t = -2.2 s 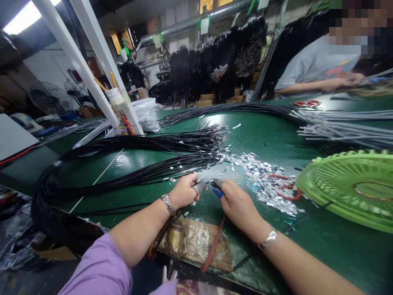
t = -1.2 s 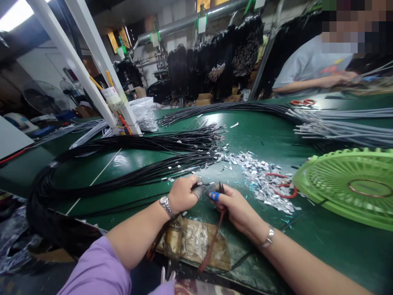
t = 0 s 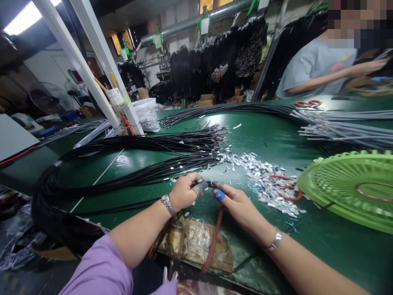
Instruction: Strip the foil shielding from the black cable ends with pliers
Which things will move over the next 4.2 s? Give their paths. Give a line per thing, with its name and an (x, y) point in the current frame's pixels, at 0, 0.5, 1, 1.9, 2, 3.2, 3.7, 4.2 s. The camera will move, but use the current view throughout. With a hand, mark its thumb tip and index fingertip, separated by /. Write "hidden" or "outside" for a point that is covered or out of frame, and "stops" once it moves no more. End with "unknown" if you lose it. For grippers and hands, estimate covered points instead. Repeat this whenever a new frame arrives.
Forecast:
small pliers with red strap: (216, 188) (216, 188) (217, 188) (215, 189) (215, 188) (230, 192) (234, 188) (234, 187)
black cable with foil end: (201, 182) (201, 182) (202, 184) (202, 187) (202, 186) (206, 191) (204, 190) (207, 187)
left hand: (210, 184)/(202, 187) (208, 185)/(202, 189) (207, 186)/(202, 190) (214, 183)/(203, 190) (213, 183)/(203, 190) (215, 192)/(206, 195) (206, 195)/(202, 197) (214, 186)/(204, 192)
right hand: (211, 190)/(207, 191) (211, 190)/(208, 195) (210, 190)/(210, 196) (212, 192)/(212, 198) (212, 192)/(210, 192) (216, 192)/(216, 182) (219, 192)/(219, 182) (218, 183)/(218, 187)

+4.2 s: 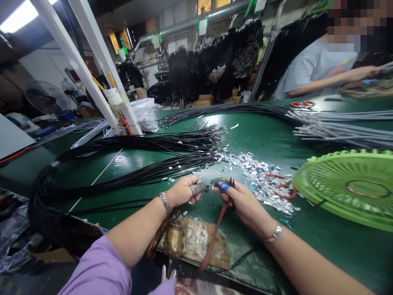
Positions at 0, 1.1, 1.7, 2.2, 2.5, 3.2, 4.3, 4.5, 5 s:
small pliers with red strap: (232, 186) (227, 189) (227, 187) (222, 190) (221, 188) (220, 199) (210, 194) (209, 194) (219, 195)
black cable with foil end: (204, 186) (201, 187) (202, 187) (203, 195) (202, 189) (199, 181) (199, 186) (199, 187) (196, 192)
left hand: (212, 185)/(202, 192) (206, 192)/(201, 192) (211, 192)/(201, 192) (202, 198)/(199, 198) (204, 192)/(200, 194) (204, 184)/(197, 182) (204, 192)/(199, 187) (205, 193)/(199, 189) (202, 201)/(198, 197)
right hand: (216, 182)/(216, 187) (211, 188)/(216, 192) (211, 190)/(214, 190) (213, 196)/(215, 198) (210, 188)/(215, 196) (215, 189)/(205, 196) (211, 196)/(207, 205) (210, 196)/(207, 204) (215, 193)/(218, 204)

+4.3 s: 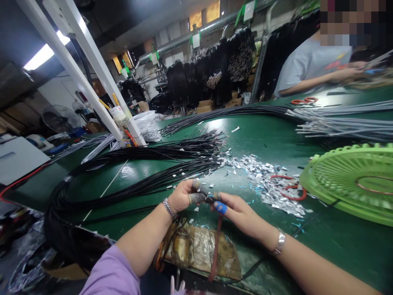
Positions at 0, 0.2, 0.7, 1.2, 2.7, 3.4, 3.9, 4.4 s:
small pliers with red strap: (213, 200) (213, 201) (223, 200) (218, 220) (210, 203) stops
black cable with foil end: (202, 193) (202, 193) (200, 198) (201, 210) (201, 194) (201, 198) stops
left hand: (208, 198)/(203, 194) (208, 199)/(204, 195) (206, 207)/(203, 204) (203, 222)/(203, 214) (203, 200)/(201, 196) (205, 204)/(202, 200) (203, 203)/(202, 199) (202, 205)/(201, 202)
right hand: (213, 202)/(212, 211) (213, 202)/(212, 211) (219, 199)/(223, 210) (214, 222)/(215, 228) (210, 208)/(206, 211) (209, 208)/(210, 211) stops

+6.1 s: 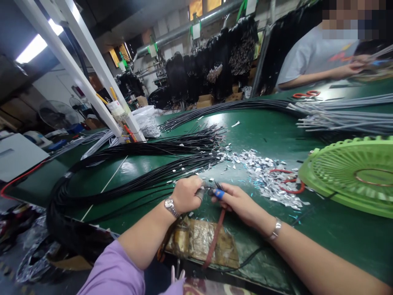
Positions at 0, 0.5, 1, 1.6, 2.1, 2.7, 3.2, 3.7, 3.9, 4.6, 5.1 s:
small pliers with red strap: (219, 189) (220, 200) (225, 186) (226, 187) (216, 187) (216, 188) (216, 188) (218, 188) stops
black cable with foil end: (203, 188) (206, 198) (201, 186) (209, 191) (200, 182) (203, 187) stops
left hand: (199, 191)/(201, 191) (212, 198)/(204, 208) (213, 190)/(203, 193) (216, 194)/(207, 201) (210, 184)/(201, 188) (203, 189)/(202, 193) (204, 189)/(202, 193) (203, 190)/(202, 192) (205, 193)/(203, 196) (204, 193)/(205, 194) (201, 192)/(204, 193)
right hand: (209, 190)/(213, 197) (226, 203)/(220, 208) (216, 185)/(212, 183) (214, 187)/(217, 196) (221, 191)/(212, 188) (220, 192)/(213, 194) (221, 193)/(213, 194) (212, 186)/(209, 185) (211, 189)/(212, 192) (212, 192)/(212, 191) (221, 192)/(215, 189)

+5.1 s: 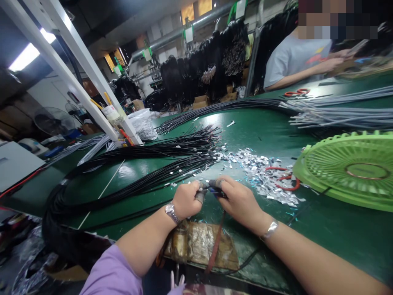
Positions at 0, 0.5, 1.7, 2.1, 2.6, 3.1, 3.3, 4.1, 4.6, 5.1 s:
small pliers with red strap: (217, 191) (224, 184) (222, 188) (225, 185) (224, 190) (218, 194) (225, 189) (225, 187) (220, 192) (220, 196)
left hand: (199, 194)/(202, 194) (215, 192)/(207, 198) (206, 194)/(204, 201) (208, 195)/(206, 201) (204, 188)/(203, 196) (199, 200)/(202, 198) (210, 193)/(204, 197) (213, 193)/(203, 195) (212, 190)/(202, 195) (204, 193)/(203, 196)
right hand: (219, 193)/(212, 190) (211, 184)/(213, 189) (205, 192)/(214, 193) (213, 184)/(214, 191) (214, 189)/(217, 191) (217, 196)/(219, 200) (211, 191)/(215, 199) (215, 187)/(216, 198) (215, 193)/(222, 200) (218, 197)/(223, 201)

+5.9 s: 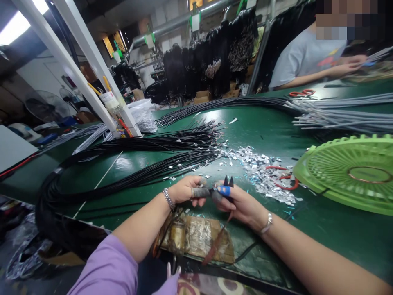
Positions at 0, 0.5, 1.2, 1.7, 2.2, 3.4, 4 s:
black cable with foil end: (208, 190) (206, 184) (204, 187) (203, 180) (201, 185) stops
left hand: (213, 191)/(204, 194) (215, 189)/(203, 192) (212, 190)/(200, 193) (210, 183)/(200, 186) (206, 188)/(200, 192) (213, 184)/(202, 187) (212, 188)/(203, 190)
right hand: (216, 184)/(220, 195) (212, 184)/(219, 193) (210, 190)/(220, 197) (215, 176)/(221, 184) (213, 186)/(219, 192) (212, 180)/(217, 186) (213, 179)/(212, 189)

